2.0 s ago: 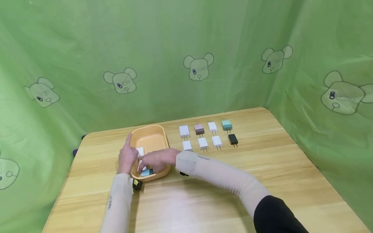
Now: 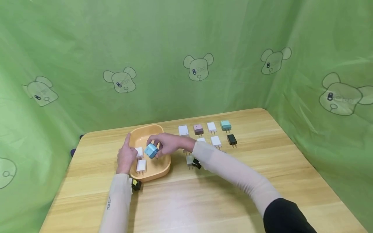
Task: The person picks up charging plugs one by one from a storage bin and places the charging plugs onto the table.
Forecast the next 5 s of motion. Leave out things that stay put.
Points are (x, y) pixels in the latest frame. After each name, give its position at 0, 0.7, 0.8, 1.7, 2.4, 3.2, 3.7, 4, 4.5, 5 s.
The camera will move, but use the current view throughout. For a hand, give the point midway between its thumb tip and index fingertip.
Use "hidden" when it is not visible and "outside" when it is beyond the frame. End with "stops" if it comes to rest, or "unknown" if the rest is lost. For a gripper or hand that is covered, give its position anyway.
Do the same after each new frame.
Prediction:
blue charging plug: (152, 151) (159, 142) (160, 142) (186, 135) (201, 142) (206, 153) (205, 157) stops
right hand: (163, 152) (169, 144) (171, 143) (196, 137) (212, 143) (216, 155) (216, 158) (217, 159) (217, 159) (217, 150)

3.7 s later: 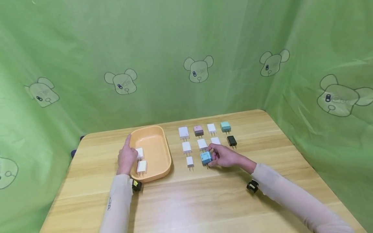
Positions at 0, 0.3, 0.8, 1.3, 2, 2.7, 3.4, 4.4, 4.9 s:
right hand: (217, 159) (217, 160) (217, 160) (217, 150) (202, 141) (181, 139) (165, 144) (151, 156) (151, 161)

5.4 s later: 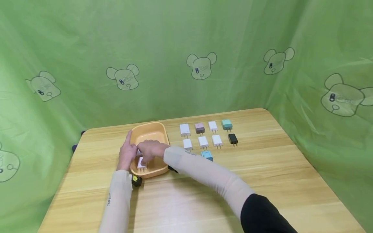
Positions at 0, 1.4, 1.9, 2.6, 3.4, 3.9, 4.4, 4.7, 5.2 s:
white charging plug: (142, 163) (142, 161) (144, 158) (148, 151) (153, 147) (158, 143) (168, 138) (178, 135) (190, 135)
right hand: (152, 160) (154, 163) (156, 160) (161, 153) (166, 148) (171, 145) (180, 139) (190, 136) (203, 137)

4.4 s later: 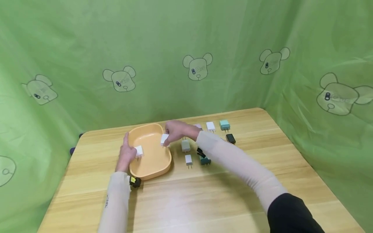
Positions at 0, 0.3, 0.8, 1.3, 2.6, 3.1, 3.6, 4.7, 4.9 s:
white charging plug: (165, 139) (175, 136) (188, 136) (202, 136) (218, 153) (219, 155) stops
right hand: (178, 140) (187, 137) (200, 137) (214, 138) (229, 155) (230, 158) (229, 159) (211, 136) (207, 134)

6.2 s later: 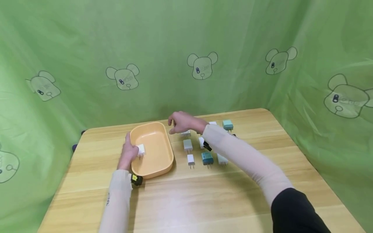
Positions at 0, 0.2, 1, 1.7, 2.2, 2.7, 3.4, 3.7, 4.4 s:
right hand: (179, 129) (175, 130) (166, 135) (158, 140) (154, 144) (150, 147) (151, 151) (150, 150) (153, 146)

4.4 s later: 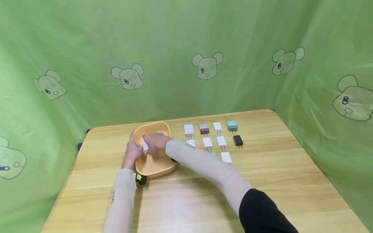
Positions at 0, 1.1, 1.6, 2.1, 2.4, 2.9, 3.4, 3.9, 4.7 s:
white charging plug: (145, 146) (159, 133) (175, 132) (196, 136) (211, 138) (233, 148) (244, 154) stops
left hand: (146, 139) (146, 140) (146, 140) (146, 140) (146, 140) (146, 140) (145, 140) (145, 140) (141, 124)
right hand: (157, 146) (169, 136) (184, 134) (205, 138) (220, 139) (242, 150) (250, 155) (252, 156) (251, 114)

